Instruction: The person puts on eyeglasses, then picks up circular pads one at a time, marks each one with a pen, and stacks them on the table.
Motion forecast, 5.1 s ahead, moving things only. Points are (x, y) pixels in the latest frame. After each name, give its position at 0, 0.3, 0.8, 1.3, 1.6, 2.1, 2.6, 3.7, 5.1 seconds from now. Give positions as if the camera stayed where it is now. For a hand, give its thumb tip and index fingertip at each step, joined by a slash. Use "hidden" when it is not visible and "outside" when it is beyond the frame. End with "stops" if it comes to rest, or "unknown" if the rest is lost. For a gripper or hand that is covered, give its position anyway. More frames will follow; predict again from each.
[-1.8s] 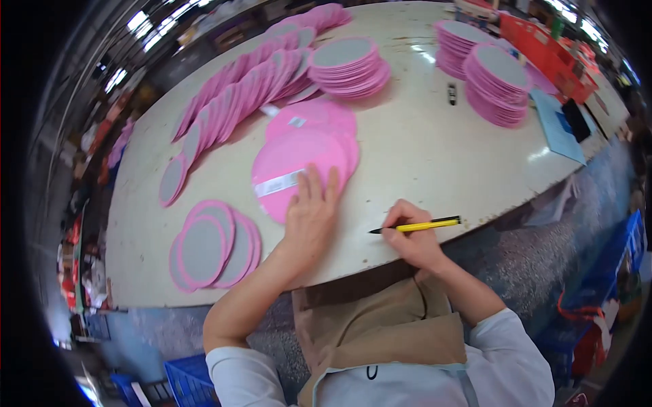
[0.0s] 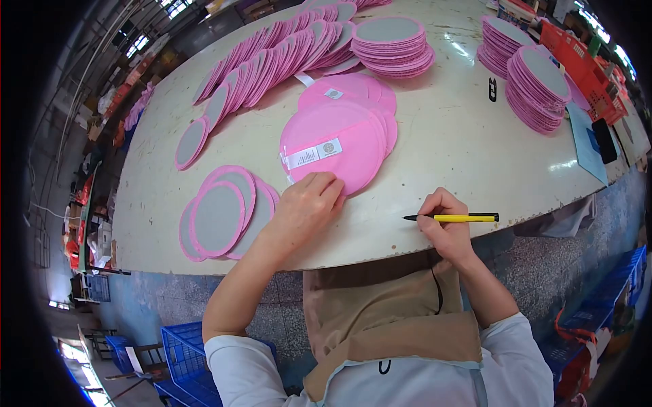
yellow and black pen: hidden (454, 218) (454, 217) (462, 218) (474, 250) (414, 238) (418, 237) hidden hidden
pink and grey round pad: (332, 149) (330, 145) (333, 140) (329, 154) (365, 251) (374, 277) (373, 279) (238, 210) (238, 210)
pink and grey round pad: hidden hidden hidden hidden (333, 149) (333, 149) (333, 149) (331, 145) (371, 276)
left hand: (336, 196)/(339, 183) (333, 194)/(337, 183) (326, 185)/(336, 173) (309, 188)/(321, 174) (334, 212)/(339, 204) (363, 236)/(363, 239) (358, 237)/(361, 241) (331, 191)/(336, 179) (354, 236)/(358, 240)

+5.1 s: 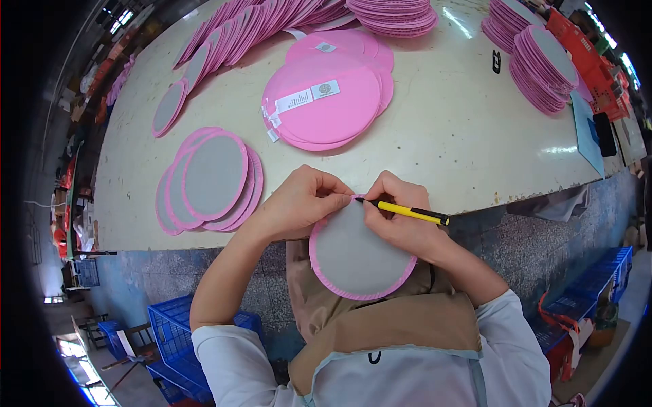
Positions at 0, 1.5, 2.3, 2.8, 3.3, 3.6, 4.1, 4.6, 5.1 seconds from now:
yellow and black pen: hidden (446, 187) (436, 210) (410, 202) (441, 194) (444, 187) (446, 193) (452, 197) (461, 201)
pink and grey round pad: (362, 247) (204, 202) stops
pink and grey round pad: (322, 100) (321, 97) (361, 231) (368, 245) (331, 225) (204, 153) stops
pink and grey round pad: hidden hidden (316, 100) (316, 100) (316, 100) (316, 100) (313, 96) (302, 95) (338, 145)
pink and grey round pad: hidden hidden hidden hidden hidden hidden hidden (331, 129) (340, 181)
left hand: (343, 202)/(348, 207) (321, 144)/(327, 131) (339, 184)/(343, 183) (349, 198)/(349, 203) (302, 175)/(309, 176) (253, 124)/(251, 106) (321, 148)/(321, 129) (289, 141)/(297, 122) (303, 191)/(321, 177)

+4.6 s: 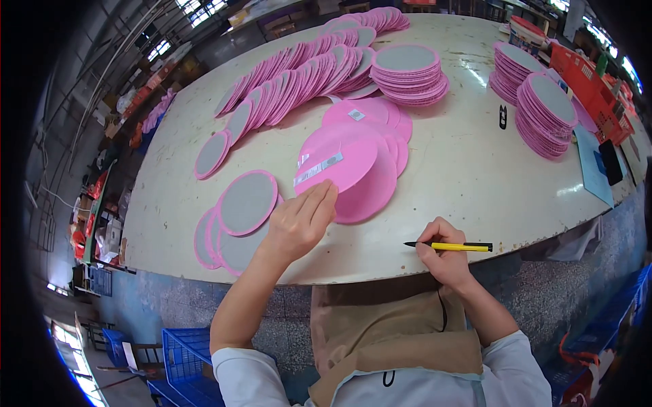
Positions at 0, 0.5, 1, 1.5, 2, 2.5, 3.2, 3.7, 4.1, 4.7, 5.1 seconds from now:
yellow and black pen: (457, 250) (464, 253) (481, 260) (424, 257) (428, 257) (403, 277) (404, 229) (416, 224) (411, 230) (419, 232) (475, 238)
pink and grey round pad: (336, 166) (363, 211) (383, 275) (386, 292) (385, 292) (250, 221) (219, 202) stops
pink and grey round pad: (359, 191) (365, 237) (363, 208) (363, 208) (363, 208) (363, 208) (364, 186) (367, 186) (369, 183) (370, 188) (360, 174)
left hand: (325, 202)/(332, 188) (336, 244)/(350, 234) (354, 242)/(367, 233) (373, 252)/(381, 252) (372, 253)/(381, 254) (222, 191)/(228, 185) (288, 232)/(290, 212) (365, 230)/(370, 213) (358, 228)/(368, 215) (355, 227)/(364, 219) (297, 191)/(298, 178)

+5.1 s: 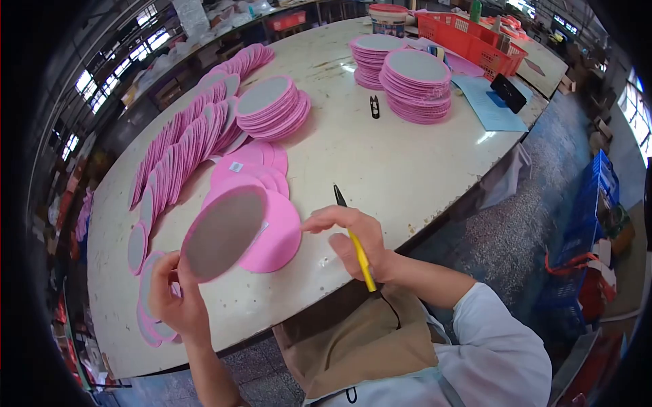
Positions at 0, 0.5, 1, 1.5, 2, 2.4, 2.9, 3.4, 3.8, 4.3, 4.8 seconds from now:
yellow and black pen: (356, 242) (330, 269) (327, 272) (331, 264) (348, 242) (352, 240) (341, 227) (311, 225) (315, 226) (349, 222) (328, 267)
pink and grey round pad: (225, 233) (305, 315) (302, 317) (296, 316) (145, 299) stops
pink and grey round pad: (269, 234) (269, 234) (269, 234) (269, 234) (269, 234) (263, 234) (261, 231) (258, 235) (258, 234) (252, 263) (317, 320)
left hand: (190, 264)/(186, 254) (281, 286)/(284, 290) (283, 288)/(286, 291) (278, 289)/(283, 288) (179, 277)/(174, 266) (280, 262)/(272, 255) (275, 271)/(273, 264) (265, 277)/(265, 267) (260, 277)/(262, 267) (221, 274)/(220, 263) (285, 289)/(292, 289)
right hand: (327, 240)/(314, 231) (301, 280)/(295, 281) (302, 283)/(305, 281) (306, 276)/(307, 275) (319, 255)/(321, 250) (324, 253)/(326, 247) (314, 238)/(314, 236) (293, 228)/(291, 230) (300, 226)/(297, 228) (328, 226)/(326, 224) (304, 283)/(307, 279)

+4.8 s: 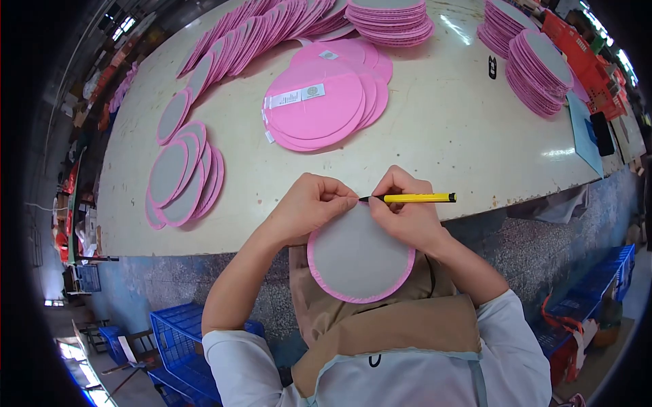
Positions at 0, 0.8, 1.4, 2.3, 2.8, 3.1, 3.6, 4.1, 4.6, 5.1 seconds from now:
yellow and black pen: (410, 198) (412, 194) (425, 182) (424, 185) (448, 204) (414, 200) (403, 210) (428, 187) (423, 190) (426, 199)
pink and grey round pad: (361, 250) (357, 250) (180, 185) (180, 185) (180, 185) (180, 185) (180, 185) (180, 185) hidden hidden
pink and grey round pad: (315, 100) (315, 100) (315, 100) (309, 93) (336, 154) (361, 248) (364, 257) (304, 223) (188, 168) (188, 168)
left hand: (347, 204)/(354, 206) (337, 200)/(345, 202) (236, 141)/(234, 123) (301, 132)/(305, 120) (288, 138)/(293, 116) (342, 208)/(347, 208) (344, 212)/(350, 215) (272, 172)/(284, 168) (282, 138)/(285, 128) (298, 148)/(301, 138)
right hand: (374, 204)/(381, 202) (377, 201)/(383, 201) (387, 192)/(395, 187) (388, 195)/(393, 190) (404, 205)/(412, 195) (376, 207)/(381, 203) (370, 214)/(377, 213) (391, 196)/(398, 192) (385, 204)/(391, 199) unknown

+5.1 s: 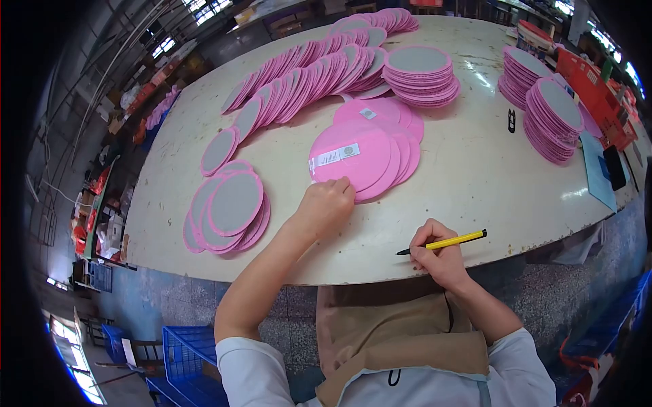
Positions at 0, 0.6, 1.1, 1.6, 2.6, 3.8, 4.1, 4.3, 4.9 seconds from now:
yellow and black pen: (449, 249) (452, 259) (429, 256) (429, 253) (443, 244) (456, 259) (432, 250) (427, 254) (447, 242)
pink and grey round pad: (350, 157) (371, 227) (388, 294) (389, 296) (232, 215) stops
pink and grey round pad: hidden (357, 169) (357, 169) (357, 169) (356, 168) (380, 275) (390, 288) (389, 288) (360, 273)
left hand: (339, 198)/(343, 190) (342, 203)/(348, 195) (376, 255)/(379, 257) (374, 254)/(378, 257) (346, 213)/(353, 202) (365, 235)/(370, 230) (376, 252)/(379, 252) (376, 252)/(380, 253) (340, 238)/(348, 238)

